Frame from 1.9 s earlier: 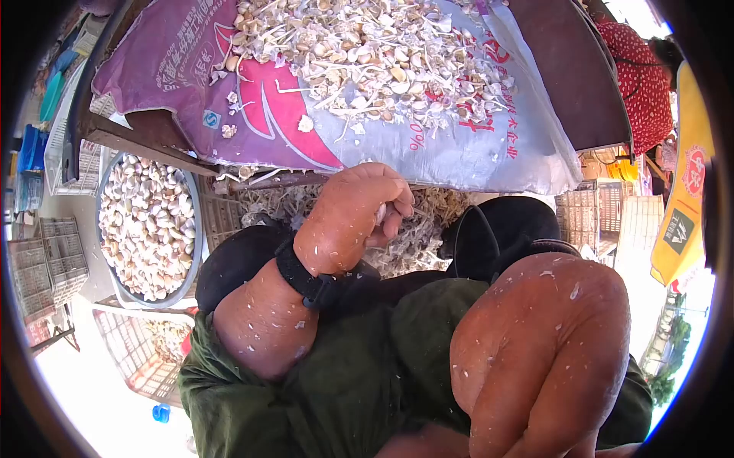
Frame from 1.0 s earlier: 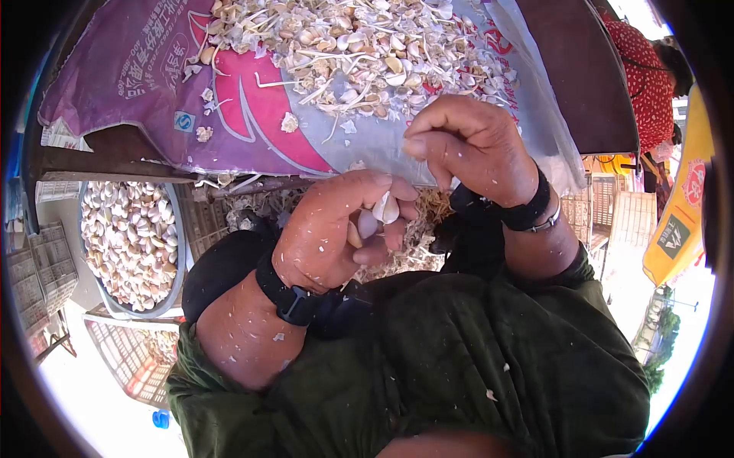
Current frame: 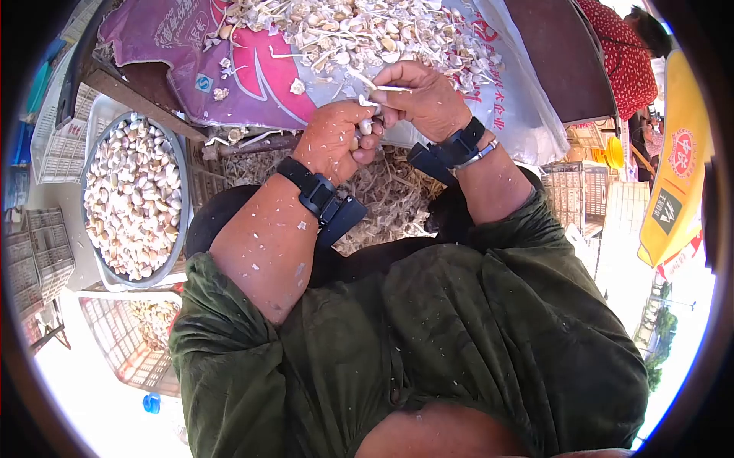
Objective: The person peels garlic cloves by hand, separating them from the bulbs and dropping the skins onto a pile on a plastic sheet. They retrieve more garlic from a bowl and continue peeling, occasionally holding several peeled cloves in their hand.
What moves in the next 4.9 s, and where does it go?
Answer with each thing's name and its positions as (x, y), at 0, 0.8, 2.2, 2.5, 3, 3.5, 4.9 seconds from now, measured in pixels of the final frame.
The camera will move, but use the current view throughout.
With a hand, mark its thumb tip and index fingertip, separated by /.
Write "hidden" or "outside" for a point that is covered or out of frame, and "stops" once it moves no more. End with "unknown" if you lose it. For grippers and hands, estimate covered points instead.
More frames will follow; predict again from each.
handful of garlic cloves: (365, 127) (313, 127) (272, 167) (115, 196) hidden hidden hidden
left hand: (370, 105)/(377, 112) (316, 97)/(328, 102) (255, 130)/(274, 131) (97, 183)/(112, 169) (83, 205)/(103, 178) (328, 105)/(340, 108) (344, 106)/(354, 111)
right hand: (381, 96)/(375, 89) (347, 58)/(337, 55) (321, 165)/(301, 164) (382, 79)/(374, 77) (364, 50)/(353, 48) (380, 59)/(374, 57) (369, 200)/(343, 194)

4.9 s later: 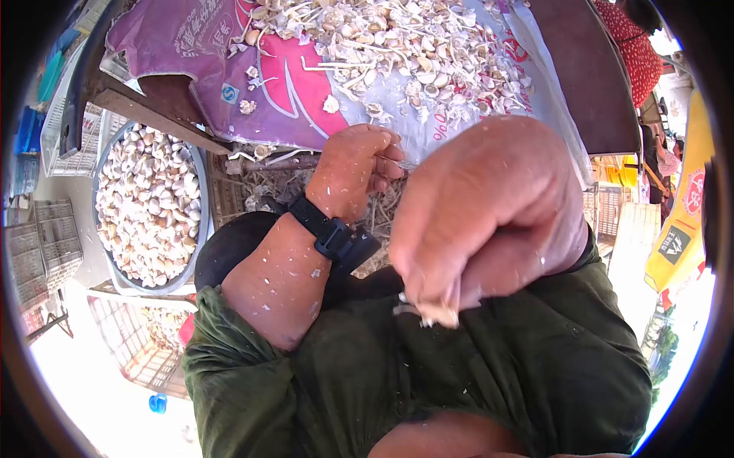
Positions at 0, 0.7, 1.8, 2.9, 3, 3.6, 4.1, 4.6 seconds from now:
handful of garlic cloves: hidden hidden (378, 172) (398, 169) (402, 169) (396, 174) (395, 181) (386, 177)
white garlic clove: hidden hidden (460, 147) (414, 168) (415, 171) (403, 177) (402, 185) hidden
yellowish garlic clove: hidden hidden hidden (424, 66) (424, 66) (418, 76) (418, 118) (414, 203)
left hand: (385, 136)/(394, 140) (377, 142)/(391, 146) (383, 140)/(402, 156) (393, 137)/(416, 154) (401, 139)/(418, 148) (402, 146)/(412, 153) (400, 149)/(415, 161) (374, 127)/(418, 159)
right hand: (450, 298)/(431, 296) (560, 457)/outside (482, 155)/(461, 131) (451, 81)/(447, 78) (444, 65)/(439, 64) (430, 78)/(427, 69) (552, 353)/(548, 363) (435, 210)/(433, 190)

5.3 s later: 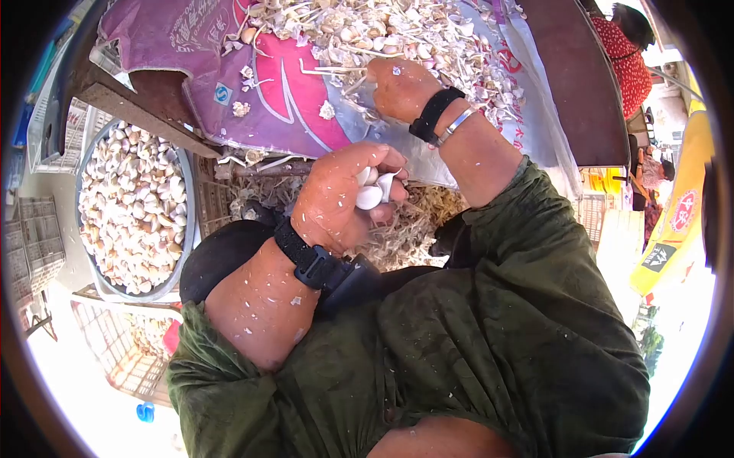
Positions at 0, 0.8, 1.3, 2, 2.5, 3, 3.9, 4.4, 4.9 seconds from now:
handful of garlic cloves: (373, 187) (355, 166) (352, 166) (355, 179) (362, 184) (357, 203) (195, 286) hidden hidden
papery garlic bulb piece: hidden hidden hidden hidden hidden (406, 173) (195, 255) hidden hidden
left hand: (374, 144)/(396, 163) (352, 120)/(375, 133) (351, 126)/(370, 139) (354, 140)/(370, 153) (364, 144)/(381, 160) (356, 146)/(382, 164) (154, 251)/(190, 235) (81, 265)/(85, 242) (123, 245)/(171, 211)
right hand: (381, 87)/(376, 78) (354, 33)/(344, 28) (341, 55)/(336, 49) outside unknown

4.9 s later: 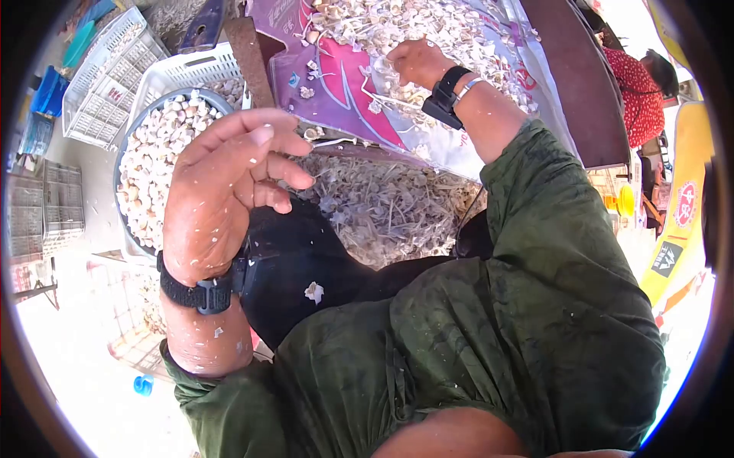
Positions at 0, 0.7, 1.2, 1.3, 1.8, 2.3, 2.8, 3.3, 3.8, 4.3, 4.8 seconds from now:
handful of garlic cloves: hidden (373, 136) (353, 133) (351, 132) (361, 134) (360, 137) (384, 149) (378, 144) (391, 152) (393, 166) (382, 155)
white garlic clove: hidden hidden hidden hidden (418, 154) (443, 181) (473, 215) hidden hidden hidden hidden
slender garlic clove: hidden hidden hidden hidden hidden hidden hidden hidden (414, 108) (411, 129) (501, 227)
left hand: (248, 121)/(283, 120) (376, 123)/(381, 134) (356, 110)/(366, 106) (354, 109)/(364, 106) (366, 111)/(375, 113) (363, 114)/(374, 114) (385, 111)/(406, 124) (384, 107)/(403, 122) (405, 117)/(413, 132) (409, 143)/(424, 155) (395, 121)/(413, 140)
right hand: (400, 65)/(389, 59) (428, 168)/(419, 168) (393, 85)/(382, 79) (391, 88)/(380, 79) (424, 135)/(412, 121) (512, 371)/(482, 367) (495, 211)/(476, 187) (405, 71)/(400, 71) (422, 105)/(412, 102) (412, 131)/(412, 130) (521, 235)/(499, 202)

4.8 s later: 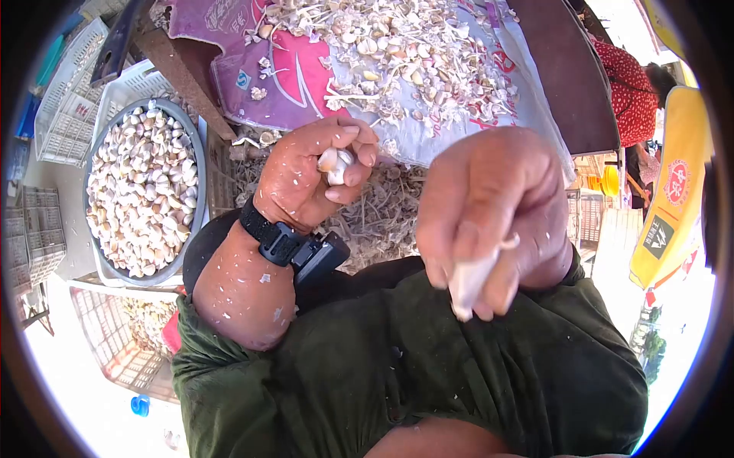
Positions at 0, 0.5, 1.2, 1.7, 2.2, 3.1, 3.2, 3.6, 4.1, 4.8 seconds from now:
handful of garlic cloves: (335, 165) (363, 157) (351, 146) (355, 152) (351, 159) (358, 162) (359, 166) (352, 154) (350, 153) (351, 163)
slender garlic clove: (473, 278) (404, 183) (360, 130) (364, 136) (361, 141) (374, 144) (375, 145) hidden hidden hidden
white garlic clove: hidden hidden hidden hidden hidden (569, 266) (484, 230) (359, 156) hidden hidden
left hand: (347, 123)/(370, 144) (372, 121)/(389, 137) (357, 109)/(380, 126) (365, 117)/(379, 131) (359, 125)/(375, 136) (366, 121)/(390, 140) (354, 112)/(392, 137) (352, 115)/(378, 127) (349, 111)/(374, 123) (350, 117)/(375, 136)
right hand: (500, 281)/(471, 250) (613, 252)/(597, 262) (376, 40)/(367, 34) (363, 48)/(358, 40) outside (591, 279)/(569, 265) (494, 246)/(439, 198) (396, 45)/(379, 42) (376, 38)/(370, 41) (576, 377)/(548, 351)

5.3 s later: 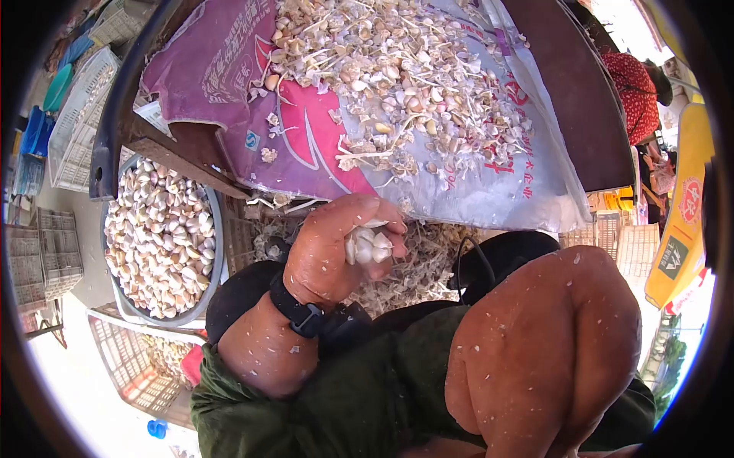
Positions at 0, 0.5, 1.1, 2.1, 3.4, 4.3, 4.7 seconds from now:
handful of garlic cloves: (368, 244) (386, 314) hidden hidden hidden hidden hidden
small handful of garlic cloves: hidden hidden hidden hidden (383, 211) (378, 184) (386, 168)
left hand: (366, 198)/(393, 223) (380, 255)/(427, 287) (120, 253)/(119, 230) (403, 225)/(408, 234) (390, 178)/(400, 191) (380, 160)/(389, 166) (390, 145)/(396, 145)
right hand: outside/(562, 435) (437, 417)/(442, 408) (410, 149)/(410, 151) (414, 241)/(422, 236) (443, 141)/(433, 126) (400, 118)/(385, 107) (425, 106)/(414, 104)

